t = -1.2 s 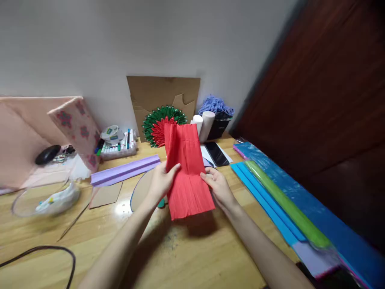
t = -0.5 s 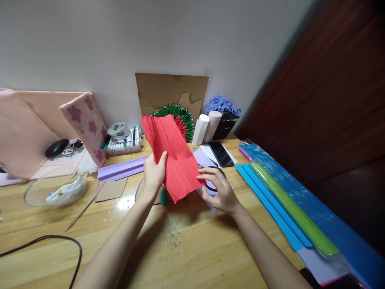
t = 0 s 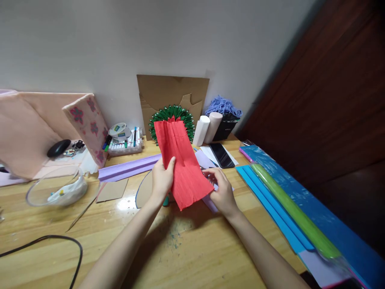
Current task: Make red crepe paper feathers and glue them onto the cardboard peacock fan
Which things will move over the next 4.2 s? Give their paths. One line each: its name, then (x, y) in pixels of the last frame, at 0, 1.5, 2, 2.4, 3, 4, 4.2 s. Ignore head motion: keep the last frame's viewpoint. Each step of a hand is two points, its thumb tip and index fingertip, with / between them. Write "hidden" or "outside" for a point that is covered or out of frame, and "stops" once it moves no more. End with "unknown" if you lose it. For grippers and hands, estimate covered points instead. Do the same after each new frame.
red crepe paper strip: (182, 164) (155, 151) (155, 151) (157, 153) (164, 158) (170, 162) (168, 162)
black-handled scissors: (209, 176) (198, 195) (199, 191) (202, 190) stops
left hand: (174, 157)/(175, 159) (146, 147)/(149, 148) (147, 149)/(149, 149) (148, 150)/(150, 151) (155, 153)/(156, 153) (162, 155)/(162, 157) (162, 155)/(162, 157)
right hand: (205, 183)/(203, 172) (210, 183)/(187, 202) (212, 174)/(189, 199) (214, 174)/(196, 199) (215, 174)/(196, 198) (215, 174)/(197, 195) (214, 172)/(198, 199)

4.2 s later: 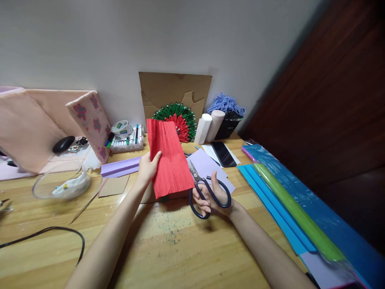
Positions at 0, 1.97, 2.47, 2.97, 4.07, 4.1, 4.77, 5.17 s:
red crepe paper strip: (169, 159) (184, 172) (189, 179) (190, 181) (190, 187) (190, 185) (174, 168) (126, 151)
black-handled scissors: (204, 186) (211, 180) (211, 178) (216, 176) (227, 168) (228, 166) (229, 165) (226, 162)
left hand: (162, 152)/(162, 154) (179, 163)/(180, 163) (183, 166)/(184, 168) (185, 168)/(186, 171) (189, 171)/(189, 174) (189, 171)/(189, 173) (173, 156)/(174, 160) (126, 142)/(128, 146)
right hand: (215, 170)/(198, 197) (213, 170)/(189, 180) (214, 167)/(193, 171) (215, 166)/(207, 186) (232, 157)/(217, 172) (233, 157)/(218, 171) (221, 172)/(222, 170) (222, 170)/(224, 170)

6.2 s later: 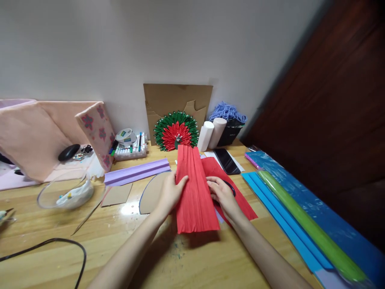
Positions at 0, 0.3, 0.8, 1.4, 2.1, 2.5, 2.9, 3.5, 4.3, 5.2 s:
red crepe paper strip: (194, 191) (197, 197) (198, 195) (199, 196) (202, 198) (203, 201) (198, 189) (200, 181) (196, 170) (213, 184)
left hand: (187, 176)/(186, 172) (194, 184)/(193, 182) (191, 179)/(187, 182) (194, 181)/(192, 182) (196, 184)/(198, 194) (201, 184)/(204, 195) (194, 178)/(198, 185) (203, 189)/(201, 184) (196, 181)/(195, 179) (195, 190)/(185, 192)
right hand: (206, 183)/(205, 180) (201, 189)/(204, 179) (201, 188)/(204, 179) (204, 186)/(212, 180) (204, 188)/(207, 195) (201, 191)/(202, 194) (202, 189)/(205, 183) (204, 186)/(210, 191) unknown

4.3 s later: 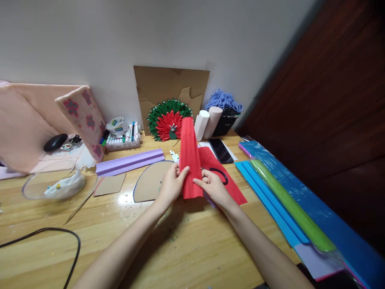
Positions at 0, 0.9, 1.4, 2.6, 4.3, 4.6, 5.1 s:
red crepe paper strip: (190, 159) (206, 173) (204, 160) (173, 165) (171, 170) stops
left hand: (190, 169)/(189, 168) (188, 178)/(179, 181) (179, 156)/(183, 156) (184, 163)/(182, 164) (189, 168)/(186, 169) (187, 168)/(187, 174) (188, 168)/(189, 177)

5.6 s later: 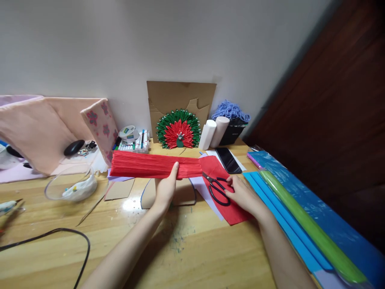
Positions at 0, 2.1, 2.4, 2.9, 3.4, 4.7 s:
red crepe paper strip: (157, 166) (159, 175) (159, 175) (158, 173) (159, 173) (161, 175)
black-handled scissors: (215, 187) (193, 206) (193, 206) (195, 204) (195, 204) (193, 207)
left hand: (177, 163)/(179, 169) (181, 168)/(186, 187) (180, 167)/(187, 179) (180, 166)/(185, 175) (179, 166)/(180, 167) (183, 170)/(192, 191)
right hand: (226, 189)/(226, 182) (188, 202)/(183, 213) (189, 201)/(186, 214) (191, 199)/(185, 208) (190, 199)/(184, 208) (189, 203)/(185, 214)

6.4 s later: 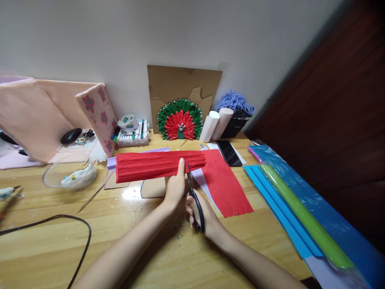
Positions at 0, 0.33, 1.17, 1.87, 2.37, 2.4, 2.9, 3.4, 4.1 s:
red crepe paper strip: (160, 165) (163, 161) (179, 163) (165, 152) (176, 159) (177, 159) (181, 162) (178, 162) (160, 152)
black-handled scissors: (193, 196) (195, 195) (242, 174) (219, 185) (207, 190) (207, 190) (207, 188) (205, 188) (208, 184)
right hand: (190, 189)/(187, 202) (194, 186)/(188, 198) (221, 166)/(229, 170) (237, 177)/(207, 191) (212, 179)/(192, 195) (212, 178)/(192, 194) (207, 180)/(197, 192) (204, 181)/(196, 191) (213, 176)/(201, 186)

